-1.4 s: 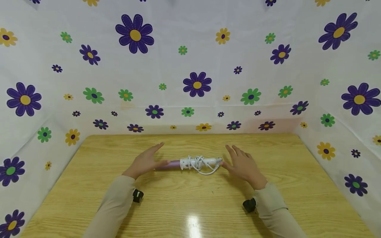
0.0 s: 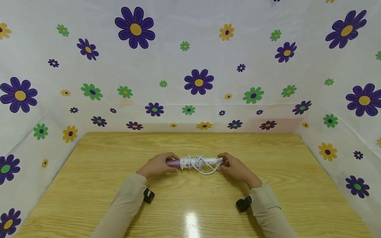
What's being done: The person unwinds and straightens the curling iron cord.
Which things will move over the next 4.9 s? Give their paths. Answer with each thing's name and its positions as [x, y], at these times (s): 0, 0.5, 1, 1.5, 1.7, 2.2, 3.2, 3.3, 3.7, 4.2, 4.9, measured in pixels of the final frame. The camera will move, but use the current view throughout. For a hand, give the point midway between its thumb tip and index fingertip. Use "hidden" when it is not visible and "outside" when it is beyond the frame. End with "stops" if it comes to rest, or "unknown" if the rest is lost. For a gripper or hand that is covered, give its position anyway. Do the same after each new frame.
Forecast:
right hand: [218, 160] [218, 163] [215, 164] [216, 166] [216, 169] [217, 166] [215, 163] [214, 164] [217, 162] [226, 147] [225, 151]

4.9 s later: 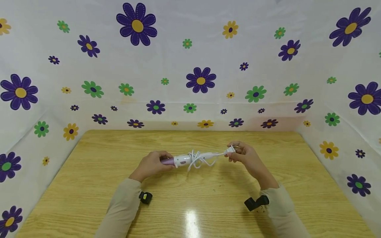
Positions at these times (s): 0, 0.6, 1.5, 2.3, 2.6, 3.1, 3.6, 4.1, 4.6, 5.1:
right hand: [227, 149] [235, 157] [244, 163] [244, 165] [244, 163] [234, 156] [223, 156] [217, 157] [218, 159] [223, 153]

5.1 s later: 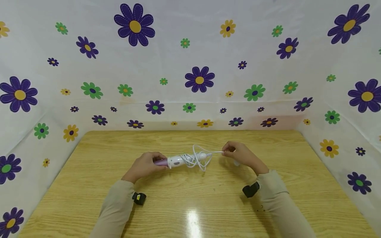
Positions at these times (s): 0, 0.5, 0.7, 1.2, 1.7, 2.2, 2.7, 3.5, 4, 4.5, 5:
right hand: [223, 152] [230, 151] [236, 153] [248, 157] [255, 160] [253, 163] [252, 160] [236, 162] [226, 166] [224, 174] [226, 182]

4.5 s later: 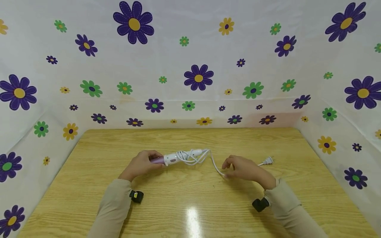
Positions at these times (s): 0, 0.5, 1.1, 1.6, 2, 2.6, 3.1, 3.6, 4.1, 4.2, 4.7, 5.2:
right hand: [223, 171] [225, 179] [227, 171] [228, 164] [234, 166] [241, 171] [236, 164] [218, 156] [211, 159] [211, 159] [214, 160] [217, 153]

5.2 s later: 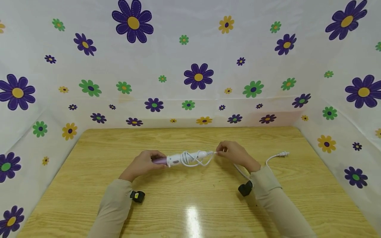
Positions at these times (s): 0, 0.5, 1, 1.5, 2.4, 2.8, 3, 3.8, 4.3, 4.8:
white and purple curling iron with cord: [174, 160] [175, 162] [173, 159] [168, 156] [165, 153] [168, 156] [168, 156] [167, 157] [163, 156] [161, 154]
left hand: [169, 161] [171, 162] [168, 161] [164, 158] [161, 156] [163, 158] [163, 159] [162, 159] [159, 159] [157, 158]
right hand: [217, 152] [218, 146] [220, 150] [226, 159] [225, 154] [226, 148] [227, 145] [237, 139] [249, 142] [255, 147]

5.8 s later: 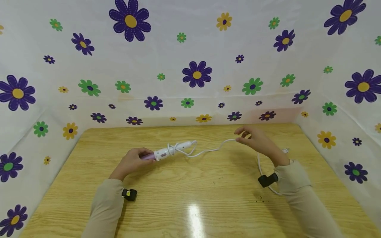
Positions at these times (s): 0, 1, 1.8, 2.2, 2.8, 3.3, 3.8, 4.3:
right hand: [235, 136] [197, 156] [203, 147] [206, 141] [218, 154] [222, 157] [222, 161] [220, 157]

